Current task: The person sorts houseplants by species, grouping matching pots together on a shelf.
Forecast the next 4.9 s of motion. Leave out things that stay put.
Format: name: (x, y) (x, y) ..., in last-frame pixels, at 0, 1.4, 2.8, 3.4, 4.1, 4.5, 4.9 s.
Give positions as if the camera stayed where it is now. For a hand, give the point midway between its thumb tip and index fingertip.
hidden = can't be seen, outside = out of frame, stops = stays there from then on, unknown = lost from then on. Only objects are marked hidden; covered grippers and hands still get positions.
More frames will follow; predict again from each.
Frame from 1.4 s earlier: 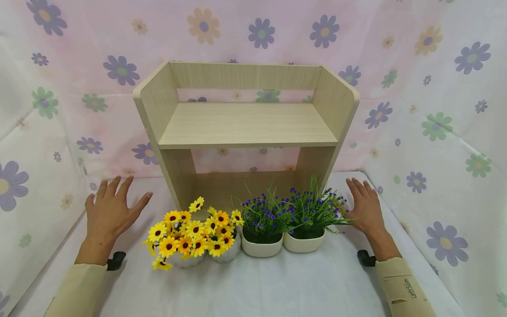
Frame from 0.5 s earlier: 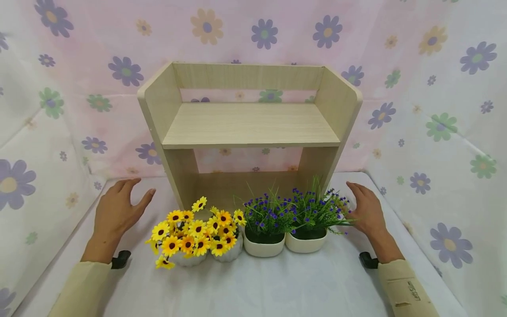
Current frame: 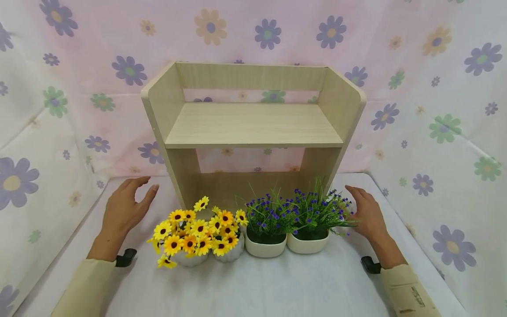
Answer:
purple flowers in cream oval pot: (311, 225) (311, 225) (310, 225) (310, 226) (314, 220) (318, 213) (324, 205)
left hand: (147, 183) (171, 179) stops
right hand: (341, 199) (328, 213) (312, 229) (312, 230) (316, 226) (322, 220) (326, 211)

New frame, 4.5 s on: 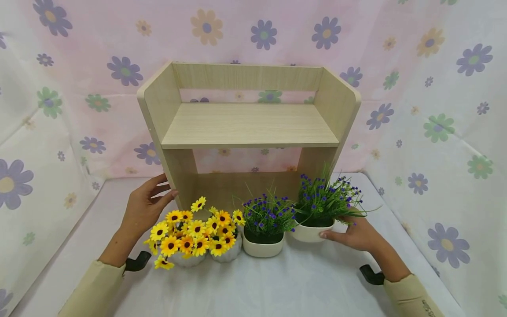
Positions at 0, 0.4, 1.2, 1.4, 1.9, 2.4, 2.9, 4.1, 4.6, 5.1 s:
purple flowers in cream oval pot: (315, 212) (321, 205) (327, 181) (327, 173) (326, 143) (323, 115) (313, 103) (306, 90) stops
right hand: (319, 219) (323, 211) (331, 190) (332, 182) (330, 159) (326, 133) (318, 113) (314, 97) (316, 98) (311, 104)

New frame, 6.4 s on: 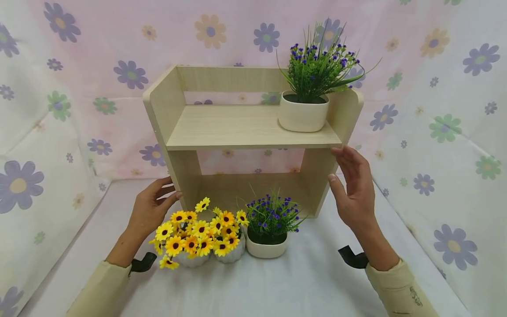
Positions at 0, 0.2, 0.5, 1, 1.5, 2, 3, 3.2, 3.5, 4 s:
purple flowers in cream oval pot: (268, 229) (268, 229) (268, 229) (268, 229) (268, 229) (268, 229) (268, 230) (268, 230) (269, 227) (272, 219)
right hand: (331, 162) (324, 174) (316, 182) (305, 192) (294, 213) (277, 227) (267, 232) (267, 232) (269, 230) (274, 223)

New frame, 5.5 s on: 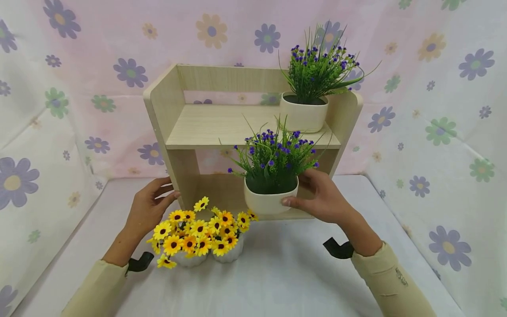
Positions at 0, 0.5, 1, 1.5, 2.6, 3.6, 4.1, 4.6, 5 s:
purple flowers in cream oval pot: (272, 174) (258, 148) (242, 117) (228, 100) (207, 91) stops
right hand: (278, 184) (266, 160) (250, 130) (237, 113) (213, 104) (231, 108) (237, 128) (243, 155) (250, 171)

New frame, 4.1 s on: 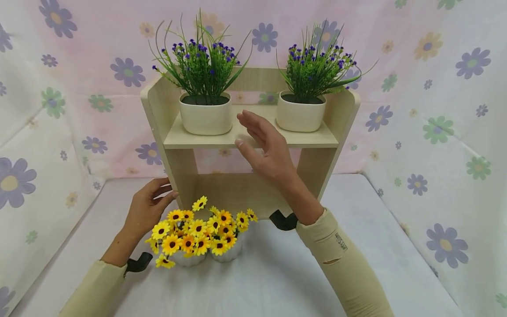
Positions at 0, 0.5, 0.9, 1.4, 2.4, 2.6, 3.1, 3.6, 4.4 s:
yellow daisies in white round pot: (225, 236) (225, 236) (225, 236) (225, 236) (225, 236) (225, 236) (226, 236) (230, 234) (253, 206)
right hand: (234, 127) (241, 154) (248, 170) (246, 184) (225, 232) (223, 234) (219, 235) (223, 233) (251, 205)

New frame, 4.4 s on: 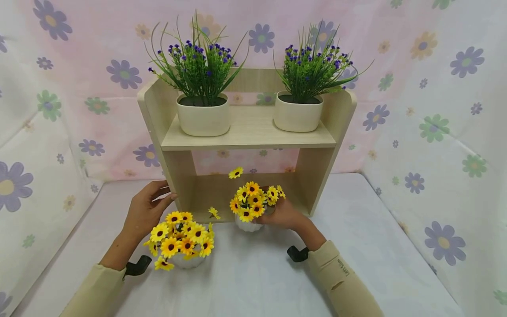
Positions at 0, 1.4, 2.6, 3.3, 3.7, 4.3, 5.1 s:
yellow daisies in white round pot: (252, 206) (284, 183) stops
right hand: (249, 205) (280, 183) (287, 189) (275, 206) (251, 219) (220, 232) (188, 241)

